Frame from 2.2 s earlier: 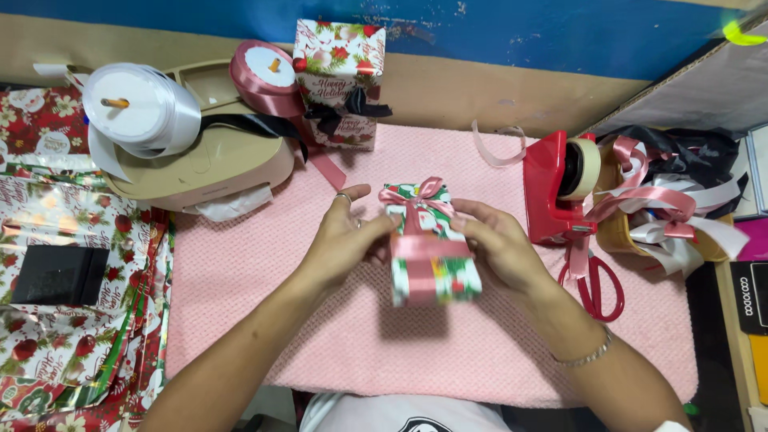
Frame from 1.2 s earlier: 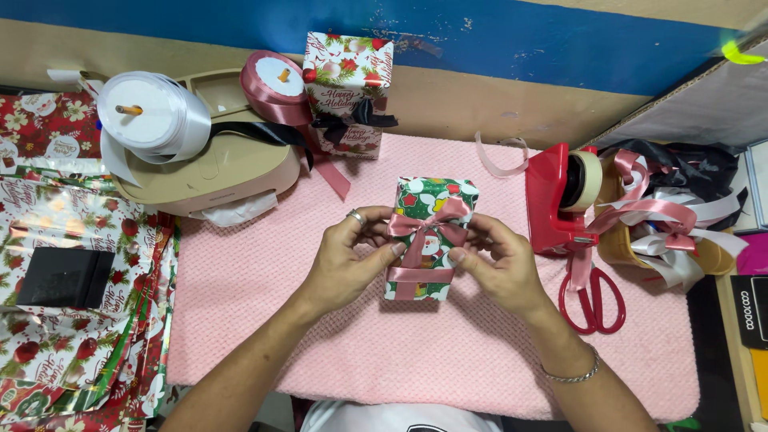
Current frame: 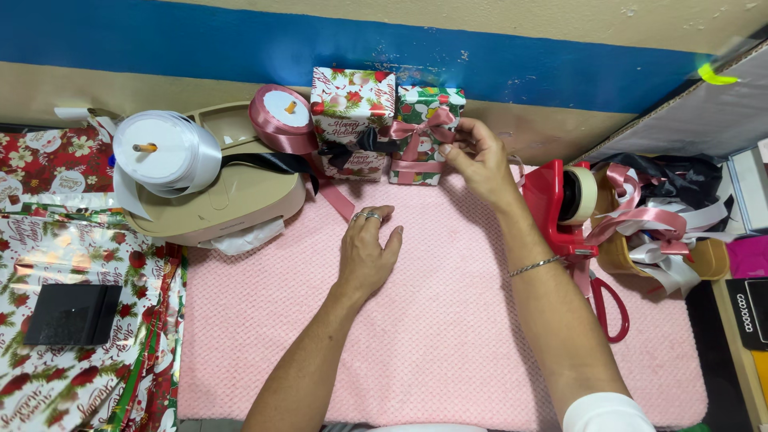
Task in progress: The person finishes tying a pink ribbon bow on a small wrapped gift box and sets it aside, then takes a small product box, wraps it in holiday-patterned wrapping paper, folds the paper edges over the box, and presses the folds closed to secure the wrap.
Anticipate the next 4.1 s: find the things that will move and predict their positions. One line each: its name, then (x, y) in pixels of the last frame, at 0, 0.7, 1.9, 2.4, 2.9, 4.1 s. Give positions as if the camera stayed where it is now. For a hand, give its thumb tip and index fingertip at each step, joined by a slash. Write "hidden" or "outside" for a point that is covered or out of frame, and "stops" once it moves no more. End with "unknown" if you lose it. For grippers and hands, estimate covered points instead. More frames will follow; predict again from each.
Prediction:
green gift box with pink bow: (425, 134) (424, 135) (373, 211) stops
white Happy Holidays wrapping sheet: (72, 310) (72, 310) (72, 310) (73, 346) outside outside
white Happy Holidays wrapping sheet: hidden hidden hidden hidden (27, 329) (58, 322)
small black box: (73, 314) (73, 314) (73, 314) (90, 319) (106, 310) (134, 286)
left hand: (397, 230)/(389, 209) (399, 233)/(390, 211) outside outside outside (42, 417)/(12, 422)
right hand: (443, 149)/(450, 124) (435, 170)/(441, 152) (184, 361)/(155, 326) (85, 358)/(75, 302) (109, 352)/(89, 304) (101, 347)/(98, 295)

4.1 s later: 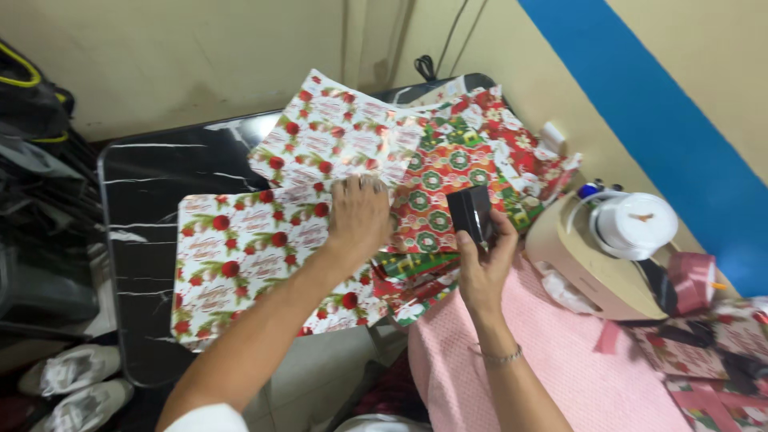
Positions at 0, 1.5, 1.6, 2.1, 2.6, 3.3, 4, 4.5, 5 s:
white Happy Holidays wrapping sheet: (270, 266) (597, 357) (571, 390) outside outside outside stops
white Happy Holidays wrapping sheet: (338, 142) (666, 228) stops
small black box: (472, 215) (436, 149) stops
left hand: (386, 212)/(376, 197) (574, 328)/(579, 314) (655, 339)/(691, 311) outside/(668, 418) outside/(699, 428) outside/(652, 407) outside/(688, 422) outside/(688, 429) outside
right hand: (463, 233)/(492, 211) (567, 379)/(568, 358) (616, 411)/(613, 397) outside outside outside outside outside outside

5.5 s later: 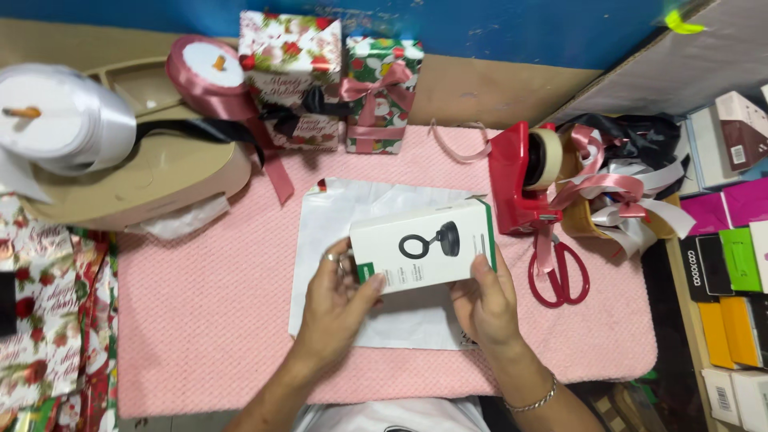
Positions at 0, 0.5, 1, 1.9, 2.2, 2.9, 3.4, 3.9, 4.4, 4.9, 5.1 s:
white Happy Holidays wrapping sheet: (384, 266) (384, 266) (384, 266) (384, 266) (387, 276) (372, 286) (384, 276) (387, 285) (391, 246) stops
white and green product box: (422, 247) (428, 258) (418, 261) (409, 277) (432, 264) (388, 243) (384, 264) (408, 245) stops
left hand: (372, 275)/(362, 241) (374, 272)/(366, 231) (349, 249)/(359, 226) (365, 268)/(360, 218) (362, 210)/(357, 192) (291, 285)/(287, 271) (300, 299)/(303, 288) (298, 369)/(314, 339) (335, 269)/(330, 258) (346, 234)/(338, 217) (371, 197)/(373, 174)
right hand: (478, 258)/(462, 230) (502, 249)/(458, 244) (493, 243)/(440, 251) (446, 314)/(438, 255) (453, 313)/(475, 253) (413, 289)/(424, 238) (415, 306)/(416, 252) (454, 379)/(442, 324) (469, 280)/(467, 258) (458, 261)/(456, 238) (450, 256)/(451, 238)

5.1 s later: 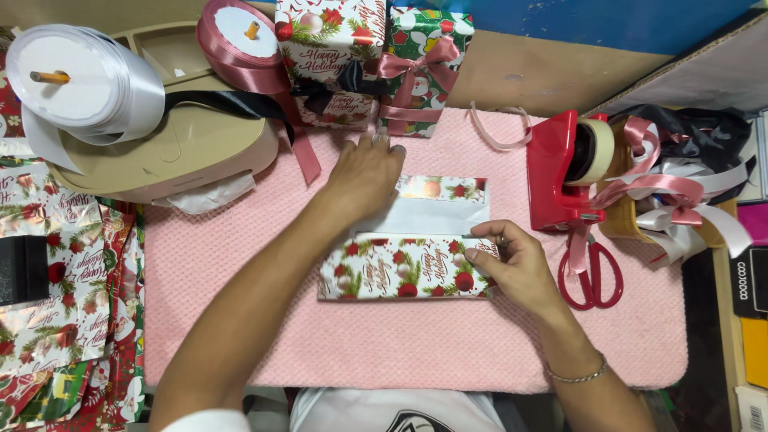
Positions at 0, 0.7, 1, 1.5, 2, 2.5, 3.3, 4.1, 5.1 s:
white Happy Holidays wrapping sheet: (408, 242) (408, 264) (431, 264) (389, 241) (419, 260) stops
white and green product box: (431, 240) (431, 240) (431, 240) (386, 238) (573, 236) (677, 242) (659, 318) stops
left hand: (393, 186)/(395, 162) (389, 286)/(397, 266) (385, 258)/(393, 231) (372, 292)/(365, 271) (382, 297)/(382, 259) (426, 297)/(438, 255) (478, 287)/(490, 250) (463, 300)/(473, 262) (377, 360)/(376, 302)
right hand: (472, 252)/(474, 233) (483, 244)/(493, 235) (495, 265)/(500, 246) (428, 275)/(419, 217) (556, 286)/(601, 239) (625, 266)/(690, 252) outside outside (679, 299)/(725, 149)

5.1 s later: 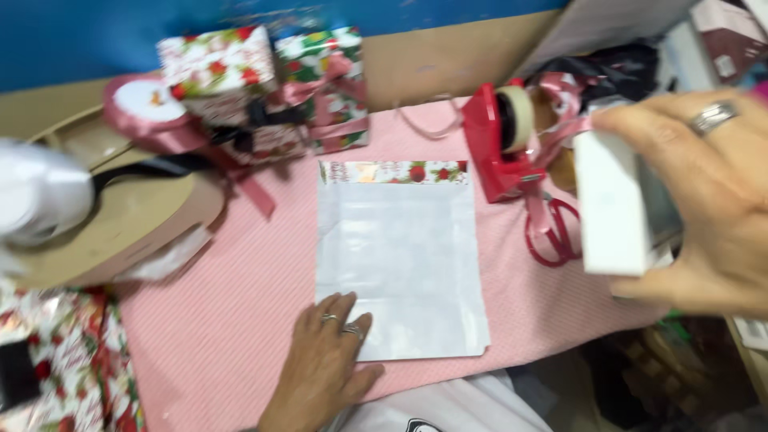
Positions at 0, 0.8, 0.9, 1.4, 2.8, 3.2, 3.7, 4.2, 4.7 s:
white Happy Holidays wrapping sheet: (400, 260) (400, 260) (400, 260) (400, 260) (400, 260) (400, 260) (400, 260) (400, 260) (385, 242)
white iPhone box: (624, 202) (375, 261) (367, 266) (367, 263) (362, 265) (361, 264) (368, 260) (360, 250) (360, 250)
left hand: (378, 368)/(367, 314) (378, 381)/(369, 340) (377, 381)/(369, 340) (378, 367)/(364, 330) (377, 349)/(366, 324) (378, 350)/(367, 323) (377, 352)/(366, 327) (353, 379)/(354, 338) (322, 292)/(322, 296)
right hand: (614, 250)/(601, 114) (452, 290)/(432, 227) (447, 291)/(422, 232) (436, 289)/(416, 227) (435, 292)/(415, 238) (433, 289)/(411, 237) (429, 291)/(407, 238) (438, 296)/(425, 228) (481, 264)/(479, 259)

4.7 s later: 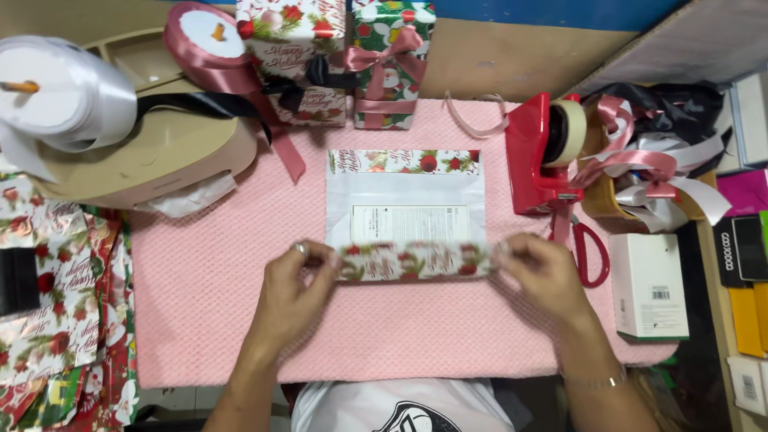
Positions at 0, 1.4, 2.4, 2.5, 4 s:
white Happy Holidays wrapping sheet: (408, 222) (418, 242) (415, 241) (418, 232) (418, 229)
left hand: (338, 259)/(336, 264) (411, 257)/(391, 243) (393, 272)/(397, 254) (394, 269)/(398, 244) (378, 235)/(359, 230)
right hand: (497, 262)/(495, 257) (435, 248)/(432, 238) (469, 206)/(468, 194) (476, 199)/(477, 185) (473, 238)/(479, 224)

